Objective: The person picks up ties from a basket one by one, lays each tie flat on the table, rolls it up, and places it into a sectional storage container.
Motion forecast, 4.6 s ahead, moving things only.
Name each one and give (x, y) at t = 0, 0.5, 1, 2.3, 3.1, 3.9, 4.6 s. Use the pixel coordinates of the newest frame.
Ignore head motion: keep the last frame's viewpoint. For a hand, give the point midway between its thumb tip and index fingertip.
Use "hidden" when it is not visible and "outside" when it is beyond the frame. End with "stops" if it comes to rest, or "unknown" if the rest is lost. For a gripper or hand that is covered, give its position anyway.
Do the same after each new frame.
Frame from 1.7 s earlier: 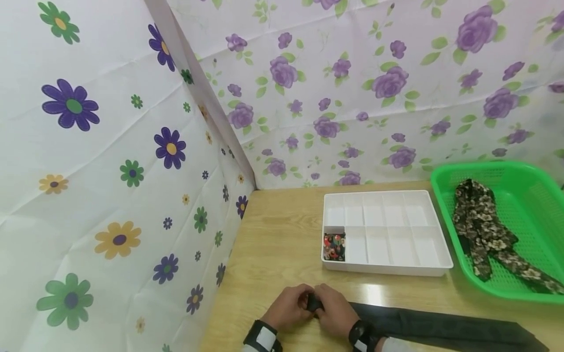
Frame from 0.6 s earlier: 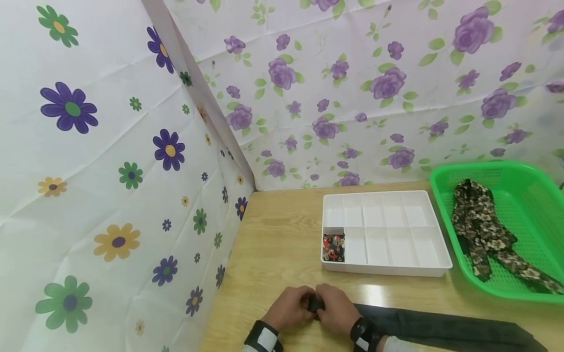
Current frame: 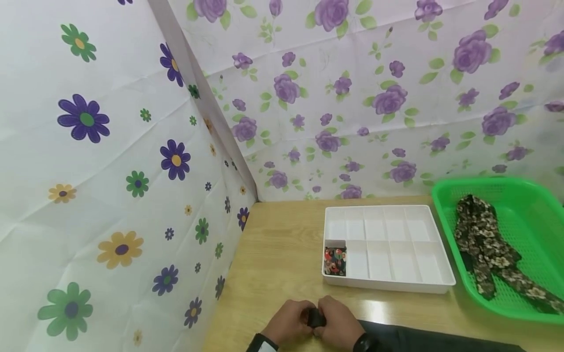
right hand: (312, 319) (315, 316) (311, 315) (314, 319) (316, 319) (318, 321) (323, 322)

